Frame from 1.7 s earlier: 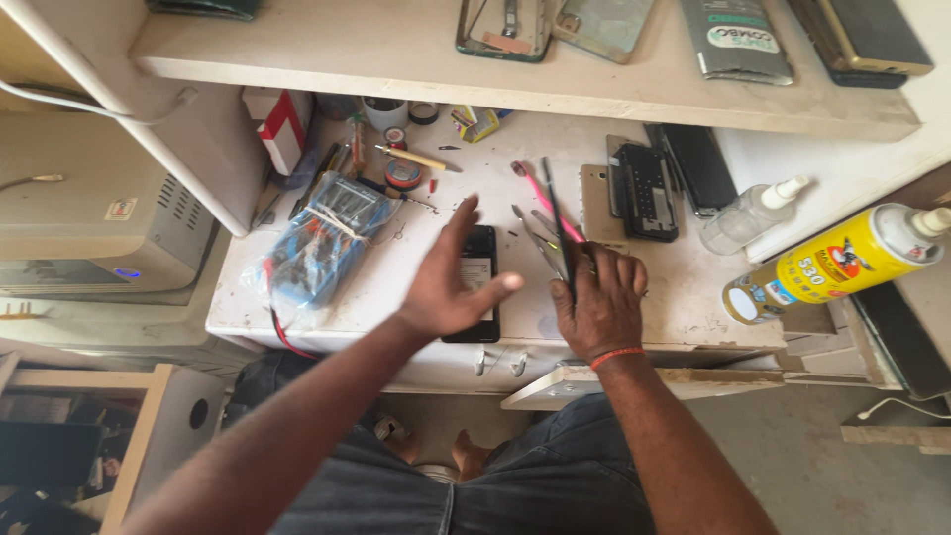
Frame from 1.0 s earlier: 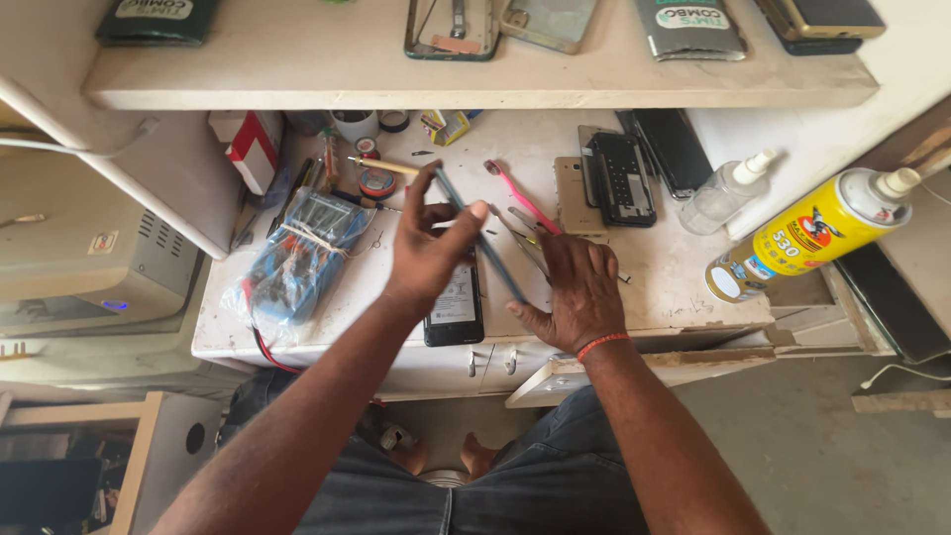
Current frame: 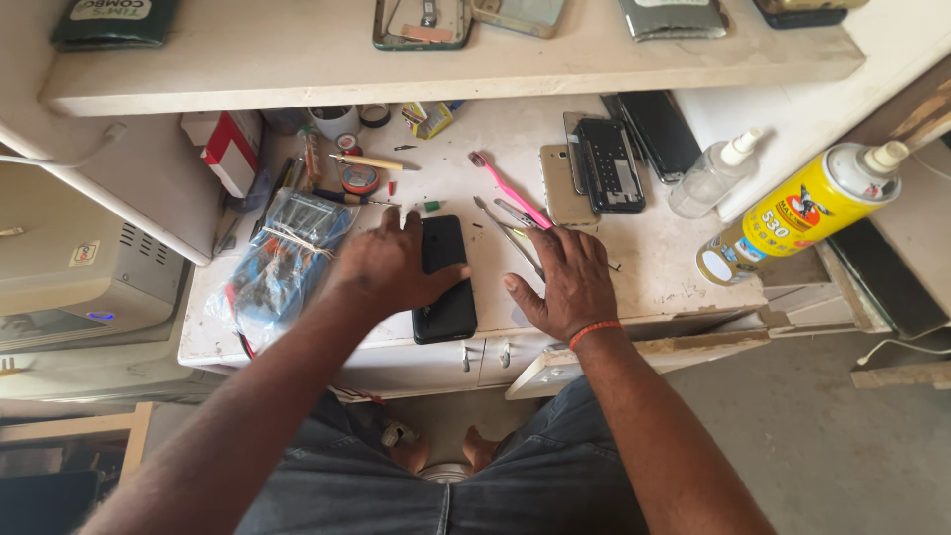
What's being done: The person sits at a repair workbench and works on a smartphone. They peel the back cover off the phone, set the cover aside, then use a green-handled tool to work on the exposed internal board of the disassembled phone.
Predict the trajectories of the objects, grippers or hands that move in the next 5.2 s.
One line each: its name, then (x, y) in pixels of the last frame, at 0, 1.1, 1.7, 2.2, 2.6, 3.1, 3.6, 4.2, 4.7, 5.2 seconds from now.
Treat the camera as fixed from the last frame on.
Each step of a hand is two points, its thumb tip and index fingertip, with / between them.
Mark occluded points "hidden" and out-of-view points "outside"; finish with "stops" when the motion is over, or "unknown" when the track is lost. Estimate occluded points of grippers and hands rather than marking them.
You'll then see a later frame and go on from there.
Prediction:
dark blue phone back cover: (443, 282) (442, 304) (433, 304) (432, 298) (428, 272) (425, 265) (412, 265) stops
left hand: (464, 276)/(406, 208) (416, 334)/(469, 225) (460, 341)/(453, 222) (467, 343)/(456, 221) (491, 307)/(436, 214) (473, 252)/(430, 200) (441, 193)/(411, 161) (476, 206)/(478, 252) (537, 306)/(501, 323) (540, 300)/(514, 309)
right hand: (506, 277)/(532, 227) (510, 276)/(530, 238) (512, 272)/(529, 239) (516, 274)/(530, 250) (521, 269)/(532, 248) (521, 267)/(533, 249) (523, 268)/(535, 251) (527, 267)/(533, 254) stops

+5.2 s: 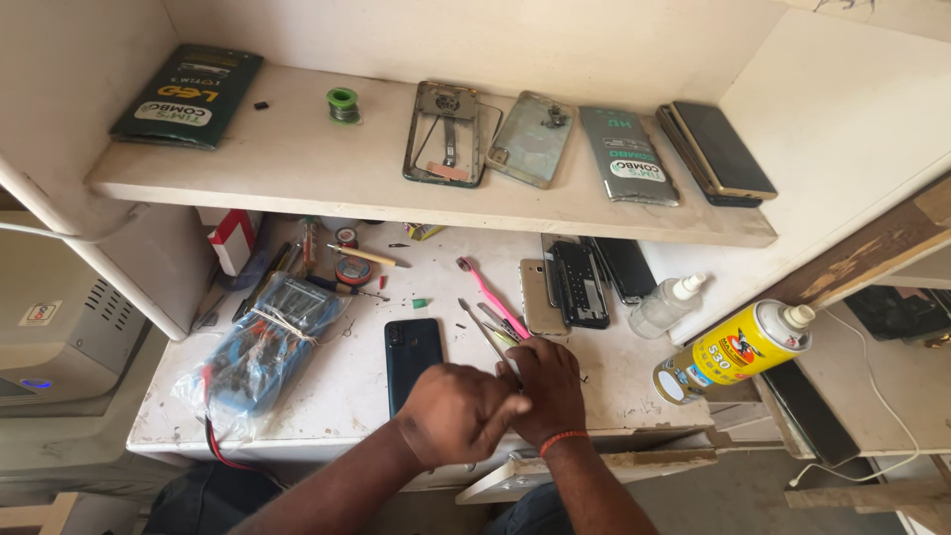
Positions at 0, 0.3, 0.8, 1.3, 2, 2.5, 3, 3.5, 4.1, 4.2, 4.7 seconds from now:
dark blue phone back cover: (413, 361) (413, 361) (419, 381) (406, 379) hidden hidden hidden hidden hidden hidden hidden
black smartphone with removable back: (413, 364) (413, 364) (413, 364) (406, 386) (396, 360) (446, 334) (456, 346) (458, 343) (496, 335) (494, 334) (595, 280)
left hand: (515, 410)/(488, 415) (498, 417)/(470, 424) (465, 383)/(432, 315) (405, 447)/(428, 378) (348, 350)/(376, 356) (448, 357)/(410, 325) (444, 358)/(444, 370) (462, 367)/(454, 372) (473, 393)/(443, 400) (472, 405)/(447, 399) (469, 406)/(454, 402)
right hand: (502, 366)/(511, 355) (503, 367)/(511, 357) (502, 365)/(509, 355) (501, 365)/(510, 356) (500, 366)/(509, 357) (501, 368)/(509, 352) (471, 396)/(504, 347) (486, 400)/(477, 342) (498, 376)/(500, 330) (500, 375)/(501, 330) (583, 300)/(603, 275)

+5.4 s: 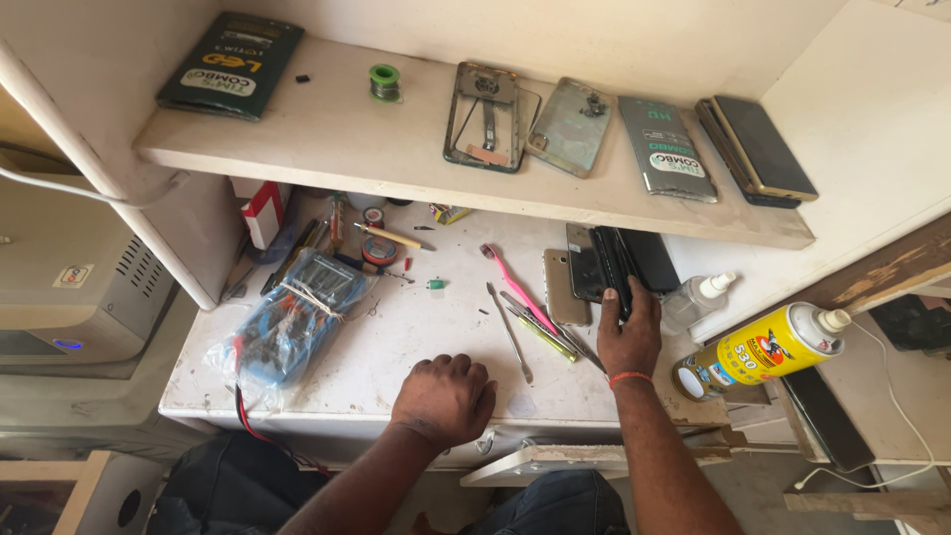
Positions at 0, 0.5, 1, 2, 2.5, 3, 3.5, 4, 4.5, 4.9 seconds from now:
black smartphone with removable back: (612, 272) (598, 272) (584, 249) (591, 258) (586, 260) (599, 275) (601, 279) (602, 292) stops
black Oppo smartphone: (575, 263) (575, 263) (575, 263) (575, 263) (575, 263) (575, 263) (575, 263) (599, 310) (598, 305) (555, 337)
right hand: (610, 292)/(632, 278) (592, 304)/(618, 284) (577, 287)/(589, 283) (621, 273)/(626, 278) (638, 270)/(634, 280) (654, 291)/(651, 288) (654, 301)/(648, 295) (635, 336)/(644, 337) (609, 335)/(628, 335) (591, 363)/(593, 371)

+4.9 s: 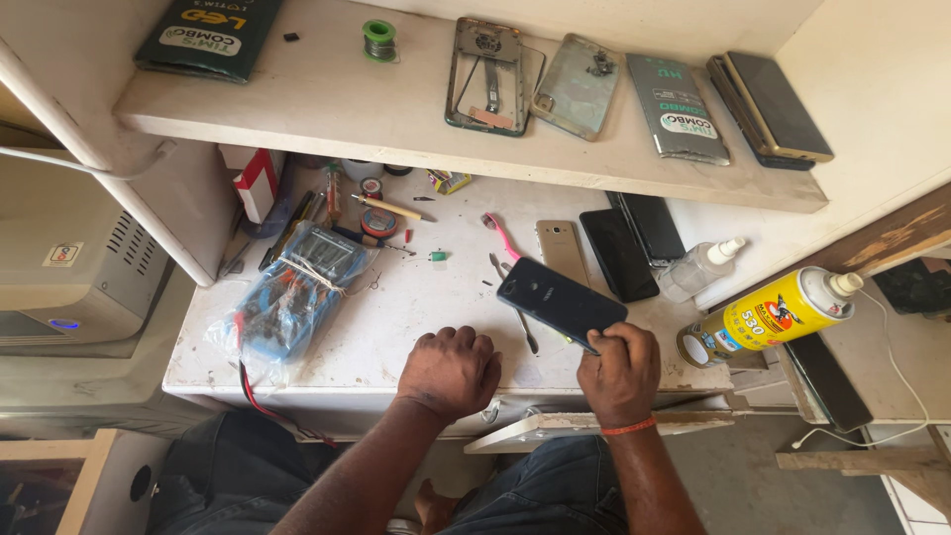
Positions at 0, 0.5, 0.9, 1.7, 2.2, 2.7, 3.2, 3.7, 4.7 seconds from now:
black Oppo smartphone: (562, 305) (515, 314) (475, 302) (474, 298) (473, 310) (493, 315) (510, 307) (496, 291) (497, 292)
left hand: (492, 359)/(476, 357) (468, 313)/(459, 318) (428, 284)/(442, 291) (432, 282)/(435, 296) (435, 280)/(449, 293) (447, 288)/(452, 281) (453, 299)/(460, 294) (443, 290)/(448, 288) (447, 307)/(452, 287)
right hand: (594, 332)/(596, 339) (546, 342)/(553, 351) (497, 344)/(516, 322) (481, 347)/(513, 300) (477, 359)/(508, 302) (532, 334)/(536, 325) (579, 296)/(539, 306) (522, 328)/(556, 271) (517, 334)/(552, 273)

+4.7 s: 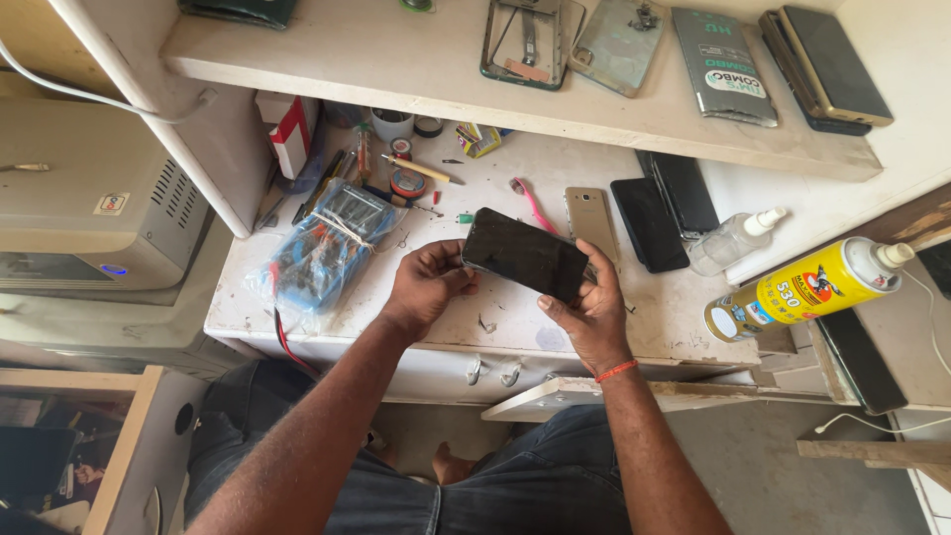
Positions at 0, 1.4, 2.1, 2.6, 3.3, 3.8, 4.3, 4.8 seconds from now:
black Oppo smartphone: (525, 256) (513, 270) (501, 280) (486, 272) (486, 273) (524, 256) (654, 232) (666, 240)
left hand: (472, 272)/(478, 253) (478, 264)/(468, 235) (471, 279)/(465, 237) (443, 248)/(448, 225) (455, 245)/(453, 247) (489, 317)/(464, 314) (484, 317)/(467, 310) (488, 318)/(472, 309)
right hand: (541, 301)/(580, 242) (548, 291)/(552, 282) (536, 303)/(542, 288) (528, 311)/(538, 280) (532, 308)/(530, 267) (548, 287)/(558, 266) (652, 256)/(645, 261) (680, 265)/(668, 278)

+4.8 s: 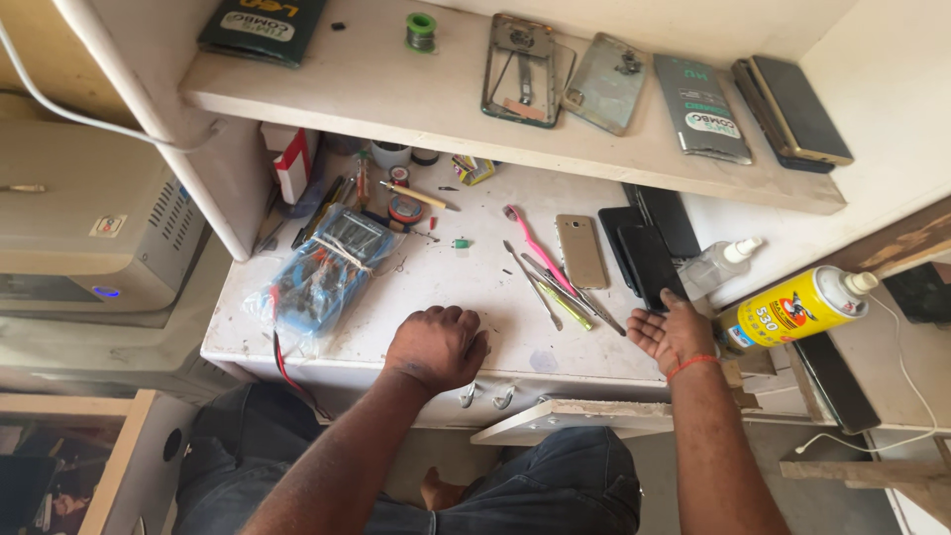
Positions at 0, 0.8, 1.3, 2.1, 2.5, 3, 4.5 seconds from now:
black Oppo smartphone: (651, 266) (652, 248) (648, 252) (650, 243) stops
gold smartphone: (581, 251) (581, 251) (581, 251) (579, 247) (589, 238) (633, 250) (624, 242)
right hand: (665, 289)/(653, 302) (672, 259)/(667, 269) (658, 272)/(652, 279) (578, 274)/(595, 273) (581, 260)/(599, 241) (615, 286)/(632, 260) (612, 275)/(645, 251)

